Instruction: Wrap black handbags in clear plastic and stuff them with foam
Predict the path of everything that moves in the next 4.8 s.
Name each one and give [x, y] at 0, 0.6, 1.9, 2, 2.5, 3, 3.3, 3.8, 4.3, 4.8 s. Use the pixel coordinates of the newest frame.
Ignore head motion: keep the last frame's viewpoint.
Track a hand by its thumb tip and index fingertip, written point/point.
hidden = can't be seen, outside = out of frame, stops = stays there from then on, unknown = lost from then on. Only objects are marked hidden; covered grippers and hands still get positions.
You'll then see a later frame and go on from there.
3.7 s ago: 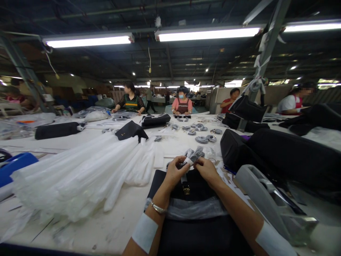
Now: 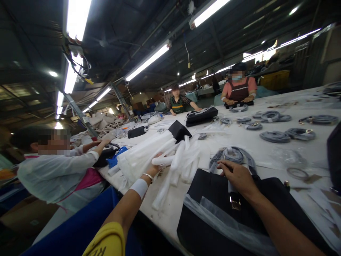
brown paper hang tag: hidden [163, 143] [226, 183] [225, 184] [228, 183] hidden hidden hidden hidden [221, 167]
left hand: [167, 155]/[165, 152] [164, 136]/[163, 139] [225, 157]/[218, 148] [223, 157]/[217, 147] [225, 158]/[221, 149] [212, 168]/[210, 170] [214, 170]/[215, 172] [210, 171]/[209, 169] [212, 173]/[210, 172] [216, 167]/[222, 163]
right hand: [221, 164]/[217, 164] [221, 164]/[217, 163] [224, 157]/[222, 159] [224, 157]/[222, 159] [230, 155]/[228, 157] [231, 158]/[230, 158] [228, 159]/[228, 161] [226, 158]/[226, 160] [227, 158]/[226, 160] [221, 162]/[221, 165]

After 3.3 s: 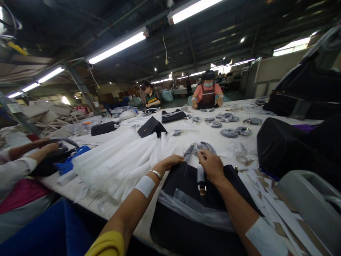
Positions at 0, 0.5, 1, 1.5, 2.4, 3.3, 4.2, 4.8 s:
brown paper hang tag: hidden hidden hidden [192, 160] [193, 159] [183, 155] [165, 158] [185, 155]
left hand: [186, 164]/[187, 165] [183, 164]/[182, 163] [185, 166]/[183, 166] [189, 161]/[193, 157] [175, 153]/[175, 144] [188, 155]/[181, 142] [162, 156]/[161, 147] [194, 192]/[198, 181]
right hand: [198, 152]/[198, 154] [197, 151]/[197, 153] [197, 151]/[197, 154] [193, 155]/[193, 158] [197, 158]/[194, 157] [197, 152]/[194, 151] [206, 147]/[203, 144] [211, 144]/[209, 141]

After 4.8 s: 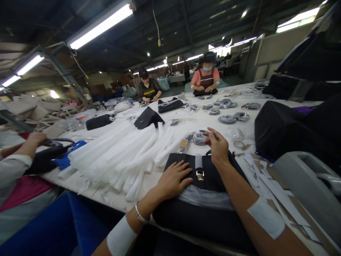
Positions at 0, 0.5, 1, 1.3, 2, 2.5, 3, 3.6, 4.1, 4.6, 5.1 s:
black handbag with gold clasp: [199, 196] [199, 196] [199, 196] [199, 196] [199, 196] [199, 196] [208, 196] [207, 199] stops
brown paper hang tag: [184, 144] [187, 149] [187, 149] [189, 148] [189, 146] [191, 146] stops
white foam sheet: hidden hidden hidden hidden [174, 116] [209, 125] [305, 145] [244, 153] [241, 159] [250, 171] [260, 193]
left hand: [193, 177]/[197, 167] [153, 171]/[156, 168] [165, 150]/[168, 146] [180, 128]/[182, 128] [179, 107]/[177, 108] [209, 129]/[212, 125] [232, 155]/[232, 152] [231, 152]/[229, 153] [228, 152]/[225, 153] stops
right hand: [210, 131]/[208, 128] [192, 146]/[190, 144] [187, 152]/[185, 155] [186, 153]/[182, 155] [187, 148]/[183, 147] [221, 122]/[213, 120] [282, 149]/[283, 153] [246, 172]/[246, 173] [252, 188]/[251, 187] [275, 222]/[262, 219] [301, 242]/[294, 241]

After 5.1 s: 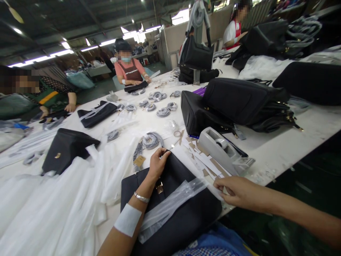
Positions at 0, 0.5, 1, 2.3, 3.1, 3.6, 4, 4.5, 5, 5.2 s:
black handbag with gold clasp: [169, 203] [170, 202] [170, 200] [171, 203] [172, 205] [171, 203] [171, 203] [171, 205] [168, 211] [167, 209]
white foam sheet: [197, 174] [197, 174] [198, 174] hidden [206, 188] [207, 187] [208, 189] [211, 189] [216, 197] [211, 197]
left hand: [169, 152]/[168, 154] [168, 151]/[167, 154] [167, 153]/[167, 154] [175, 151]/[177, 151] [172, 152]/[171, 157] [173, 150]/[175, 152] [171, 149]/[174, 150] [175, 150]/[177, 150] [209, 200]/[208, 177] [203, 188]/[205, 178]
right hand: [221, 195]/[219, 197] [188, 160]/[185, 153] [189, 162]/[194, 163] unknown

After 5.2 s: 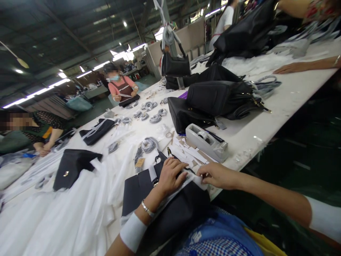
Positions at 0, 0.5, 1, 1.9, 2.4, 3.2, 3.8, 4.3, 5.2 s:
black handbag with gold clasp: [163, 198] [160, 200] [159, 200] [159, 198] [154, 200] [153, 204] [151, 203] [153, 201] [143, 201]
white foam sheet: [196, 179] [187, 175] [192, 180] [191, 183] hidden hidden hidden [184, 180] [172, 174]
left hand: [187, 173]/[189, 165] [178, 167]/[183, 164] [182, 170]/[187, 168] [196, 187]/[191, 185] [192, 185]/[196, 176] [193, 182]/[189, 183] [192, 181]/[187, 180] [189, 185]/[188, 176] [181, 215]/[176, 189]
right hand: [204, 181]/[199, 181] [193, 183]/[190, 181] [200, 183]/[196, 178] [198, 187]/[196, 184] [190, 194]/[190, 195] [189, 187]/[189, 186] [187, 186]/[187, 185] [191, 179]/[186, 174] [180, 188]/[177, 181]

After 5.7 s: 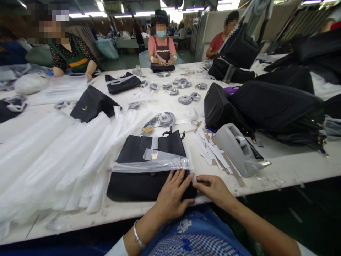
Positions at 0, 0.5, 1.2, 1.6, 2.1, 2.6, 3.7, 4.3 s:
black handbag with gold clasp: [153, 168] [153, 168] [153, 168] [153, 168] [153, 168] [156, 168] [158, 170] [161, 171]
white foam sheet: [189, 158] [189, 157] [189, 157] [189, 157] [190, 162] [193, 164] [190, 173] [191, 168]
left hand: [191, 201]/[193, 174] [185, 199]/[187, 177] [164, 163]/[165, 154] [159, 159]/[159, 155] [183, 159]/[182, 144] [194, 168]/[198, 160] [197, 165]/[195, 163] [196, 162]/[194, 156]
right hand: [194, 185]/[192, 186] [201, 176]/[194, 165] [194, 169]/[194, 154] [194, 164]/[193, 155] [199, 169]/[194, 167] [207, 182]/[197, 176] [189, 169]/[187, 168] [192, 167]/[192, 168]

